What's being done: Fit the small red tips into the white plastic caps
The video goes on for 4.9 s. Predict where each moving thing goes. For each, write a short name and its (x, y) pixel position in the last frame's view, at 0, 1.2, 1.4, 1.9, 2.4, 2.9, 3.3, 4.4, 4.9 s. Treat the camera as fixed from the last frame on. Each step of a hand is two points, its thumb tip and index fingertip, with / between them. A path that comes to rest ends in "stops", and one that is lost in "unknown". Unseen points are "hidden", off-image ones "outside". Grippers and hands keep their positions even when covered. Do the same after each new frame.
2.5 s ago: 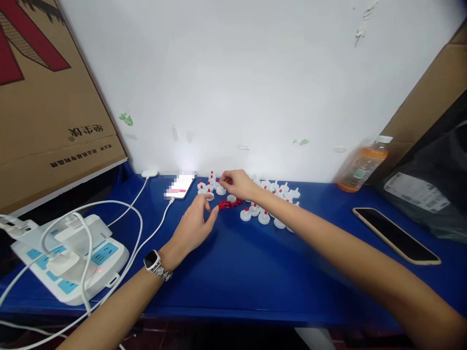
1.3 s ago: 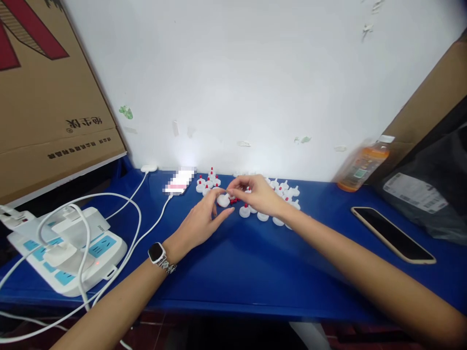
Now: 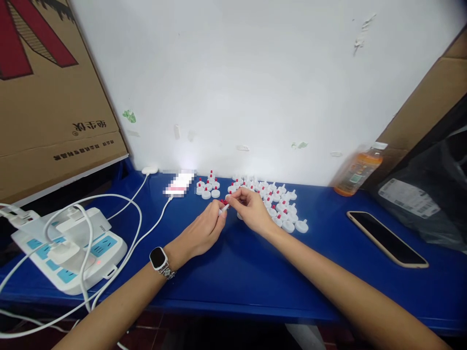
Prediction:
white plastic nozzle cap: (223, 209) (223, 185) hidden hidden hidden hidden hidden hidden hidden
white plastic nozzle cap: hidden hidden hidden hidden (237, 179) (217, 208) (213, 209) (217, 202) (220, 181)
left hand: (226, 212)/(226, 216) (225, 218)/(224, 222) (225, 218)/(223, 222) (227, 220)/(225, 221) (224, 214)/(222, 216) (223, 213)/(220, 214) (220, 214)/(214, 218) (226, 208)/(216, 183) (223, 214)/(220, 216)
right hand: (226, 197)/(230, 202) (224, 181)/(222, 181) (220, 178)/(221, 178) (240, 174)/(239, 174) (235, 168)/(233, 170) (224, 198)/(224, 205) (225, 204)/(226, 207) (219, 192)/(226, 195) (222, 178)/(221, 178)

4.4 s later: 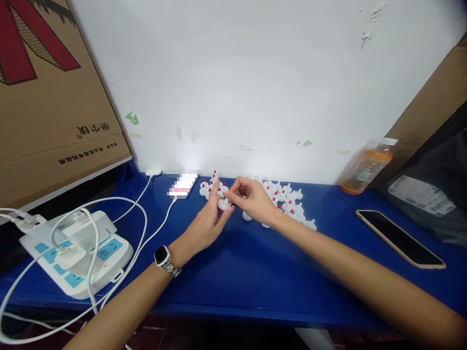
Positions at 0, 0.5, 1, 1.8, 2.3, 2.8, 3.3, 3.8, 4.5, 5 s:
white plastic nozzle cap: (224, 203) (225, 181) (227, 183) (230, 180) stops
white plastic nozzle cap: hidden hidden hidden (245, 180) (225, 203) (224, 209) (223, 209) (228, 210) (218, 202) (224, 209)
left hand: (232, 209)/(221, 183) (228, 214)/(225, 217) (231, 216)/(227, 218) (235, 213)/(231, 217) (232, 210)/(228, 192) (230, 213)/(230, 212) (229, 211)/(229, 210) (232, 216)/(233, 197) (222, 202)/(221, 187) (225, 197)/(235, 205)
right hand: (224, 192)/(232, 195) (226, 177)/(225, 177) (227, 179)/(226, 180) (244, 176)/(244, 177) (230, 194)/(230, 197) (240, 202)/(240, 204) (241, 196)/(239, 199) (234, 202)/(235, 203) (226, 197)/(226, 204) (226, 198)/(227, 205)

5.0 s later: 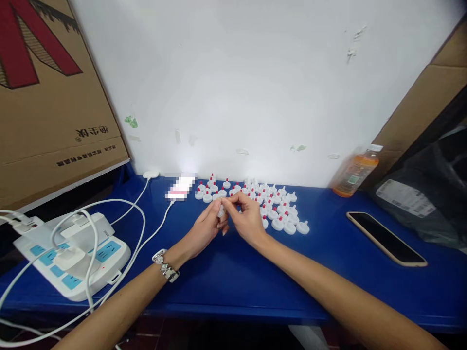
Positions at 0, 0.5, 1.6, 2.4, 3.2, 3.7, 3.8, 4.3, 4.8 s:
white plastic nozzle cap: (221, 211) (227, 184) (237, 188) hidden hidden hidden hidden hidden hidden
white plastic nozzle cap: hidden hidden (249, 184) (230, 207) (228, 211) (230, 213) (229, 213) (229, 213) (232, 216)
left hand: (222, 199)/(231, 208) (224, 213)/(218, 224) (237, 207)/(231, 217) (236, 213)/(236, 209) (233, 215)/(230, 218) (235, 217)/(233, 217) (235, 217)/(233, 216) (235, 217)/(233, 213) (238, 219)/(234, 221)
right hand: (222, 200)/(224, 208) (227, 177)/(227, 178) (251, 180)/(251, 180) (237, 194)/(235, 200) (245, 201)/(244, 200) (248, 203)/(247, 205) (245, 203)/(245, 203) (240, 202)/(242, 204) (237, 203)/(238, 205)

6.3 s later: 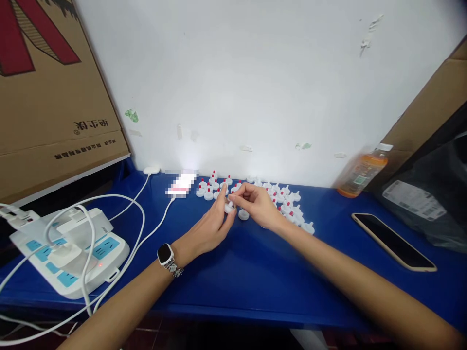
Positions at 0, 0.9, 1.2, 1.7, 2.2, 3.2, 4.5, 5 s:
white plastic nozzle cap: (229, 207) (230, 180) hidden hidden hidden hidden hidden hidden
white plastic nozzle cap: hidden hidden hidden (256, 180) (238, 181) (234, 212) (239, 196) (235, 174)
small red tip: hidden hidden hidden hidden hidden (240, 204) (242, 186) hidden
left hand: (235, 211)/(227, 185) (234, 218)/(225, 228) (235, 217)/(229, 225) (247, 211)/(241, 219) (236, 200)/(231, 190) (239, 215)/(236, 219) (239, 214)/(233, 187) (239, 221)/(238, 223)
right hand: (229, 197)/(236, 201) (232, 170)/(232, 173) (248, 210)/(249, 212) (255, 174)/(255, 174) (242, 176)/(241, 179) (240, 202)/(238, 199) (241, 184)/(246, 191) (238, 170)/(235, 169)

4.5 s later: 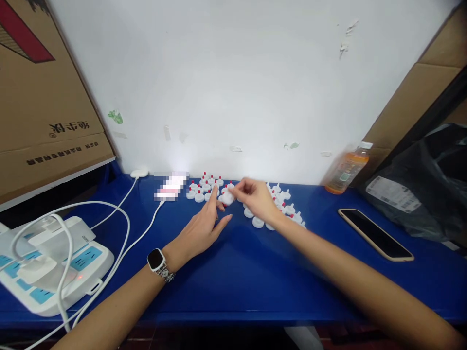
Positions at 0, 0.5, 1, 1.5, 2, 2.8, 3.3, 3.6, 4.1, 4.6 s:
white plastic nozzle cap: (228, 197) (225, 175) (229, 184) hidden hidden hidden hidden hidden hidden hidden
white plastic nozzle cap: hidden hidden hidden hidden (247, 182) (211, 210) (217, 212) (222, 215) (223, 207) (231, 177)
left hand: (228, 216)/(222, 189) (228, 223)/(228, 225) (229, 225)/(229, 226) (229, 223)/(228, 226) (235, 206)/(230, 215) (217, 213)/(216, 213) (223, 216)/(226, 208) (228, 220)/(230, 208) (230, 214)/(227, 195) (230, 220)/(229, 221)
right hand: (229, 186)/(235, 192) (228, 171)/(225, 170) (231, 179)/(229, 179) (241, 167)/(238, 170) (247, 180)/(246, 181) (224, 206)/(227, 205) (227, 204)/(226, 206) (226, 207)/(229, 207) (225, 197)/(234, 201) (234, 170)/(231, 171)

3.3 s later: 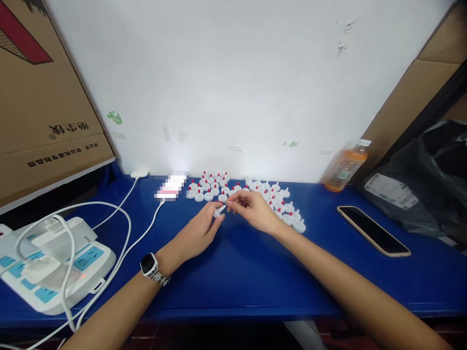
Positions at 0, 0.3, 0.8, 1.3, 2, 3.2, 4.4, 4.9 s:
white plastic nozzle cap: (218, 212) (223, 215) (224, 206) (232, 177) (236, 175) hidden hidden hidden
white plastic nozzle cap: hidden hidden hidden hidden hidden (249, 180) (219, 211) (219, 211)
left hand: (224, 216)/(226, 208) (228, 220)/(231, 208) (231, 213)/(228, 195) (231, 220)/(230, 221) (231, 224)/(230, 225) (235, 202)/(234, 207) (225, 214)/(222, 218) (225, 212)/(223, 217)
right hand: (227, 203)/(227, 206) (227, 206)/(229, 207) (225, 197)/(234, 201) (234, 170)/(231, 171) (240, 169)/(238, 170) (251, 176)/(249, 177) (234, 203)/(233, 203) (230, 198)/(229, 199)

